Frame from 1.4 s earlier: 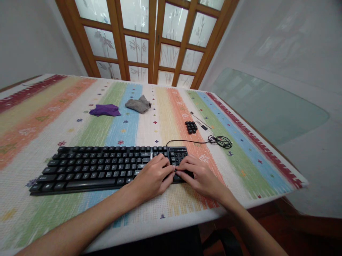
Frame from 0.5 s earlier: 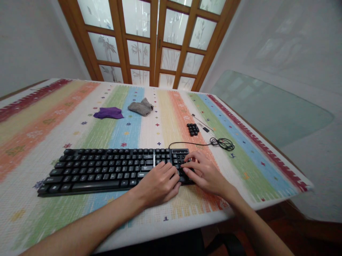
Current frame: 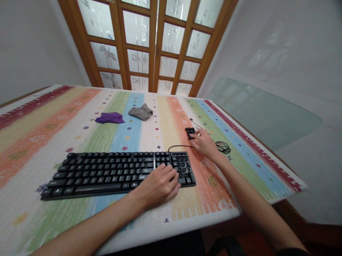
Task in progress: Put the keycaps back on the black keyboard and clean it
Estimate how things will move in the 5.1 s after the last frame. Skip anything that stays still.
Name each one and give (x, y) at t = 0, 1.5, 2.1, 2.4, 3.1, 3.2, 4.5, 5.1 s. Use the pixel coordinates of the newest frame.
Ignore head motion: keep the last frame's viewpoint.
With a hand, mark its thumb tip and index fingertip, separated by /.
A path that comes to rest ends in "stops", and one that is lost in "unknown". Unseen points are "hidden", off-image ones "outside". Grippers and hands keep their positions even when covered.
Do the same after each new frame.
black keycap: (190, 137) (182, 174) stops
right hand: (192, 140)/(188, 139) (183, 175)/(183, 178) (183, 175)/(183, 179) (184, 178)/(184, 183) (184, 178)/(180, 181) (184, 176)/(181, 178) (184, 176)/(182, 180) (183, 180)/(179, 179)

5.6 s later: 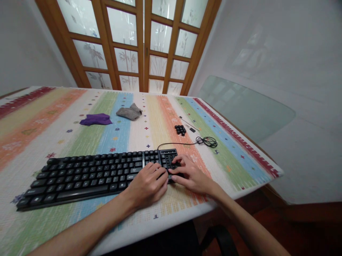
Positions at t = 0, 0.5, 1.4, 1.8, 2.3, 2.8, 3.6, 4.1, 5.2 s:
black keycap: (183, 134) (183, 134) (182, 135) (181, 141) (183, 166) (178, 170) (176, 169) (173, 169) hidden
left hand: (168, 179)/(169, 179) (168, 184)/(173, 176) (168, 185)/(173, 175) (168, 185)/(173, 174) (169, 184)/(174, 174) (168, 183)/(174, 175) (169, 183)/(174, 175) (168, 183)/(174, 175) (168, 185)/(177, 172)
right hand: (173, 177)/(170, 175) (189, 144)/(186, 144) (184, 136)/(181, 137) (183, 141)/(181, 139) (186, 167)/(184, 167) (180, 172)/(178, 171) (179, 171)/(176, 169) (175, 172)/(174, 170) (179, 170)/(173, 172)

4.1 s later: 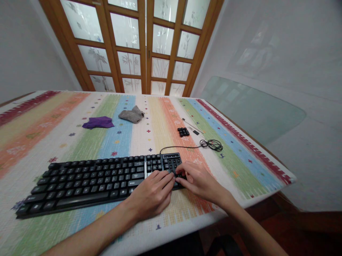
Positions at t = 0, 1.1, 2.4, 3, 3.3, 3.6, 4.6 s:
black keycap: (188, 134) (188, 134) (186, 133) (189, 137) (187, 140) (183, 169) (180, 168)
right hand: (178, 178)/(177, 176) (183, 176)/(176, 178) (187, 135)/(184, 131) (189, 140)/(186, 136) (185, 144)/(187, 138) (184, 176)/(183, 166) (183, 171)/(183, 169)

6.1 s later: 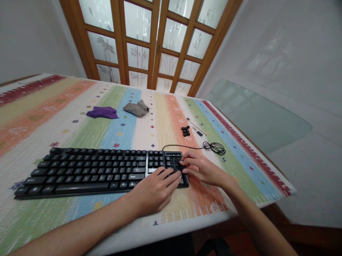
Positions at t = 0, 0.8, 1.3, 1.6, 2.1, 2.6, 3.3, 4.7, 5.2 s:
black keycap: hidden hidden (188, 131) (188, 131) (188, 131) (188, 131) (188, 131) (178, 168) (177, 168)
right hand: (183, 170)/(181, 169) (183, 170)/(182, 169) (183, 170)/(181, 167) (183, 171)/(181, 166) (184, 170)/(182, 172) (182, 168)/(181, 160) (190, 134)/(188, 131) (180, 169)/(179, 174) (179, 170)/(177, 171)

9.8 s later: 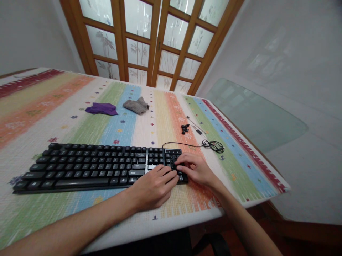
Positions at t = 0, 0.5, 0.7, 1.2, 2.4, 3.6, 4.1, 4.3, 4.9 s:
right hand: (177, 166)/(175, 166) (180, 165)/(175, 166) (180, 165)/(175, 166) (180, 165)/(176, 165) (180, 165)/(178, 167) (180, 169)/(183, 169) stops

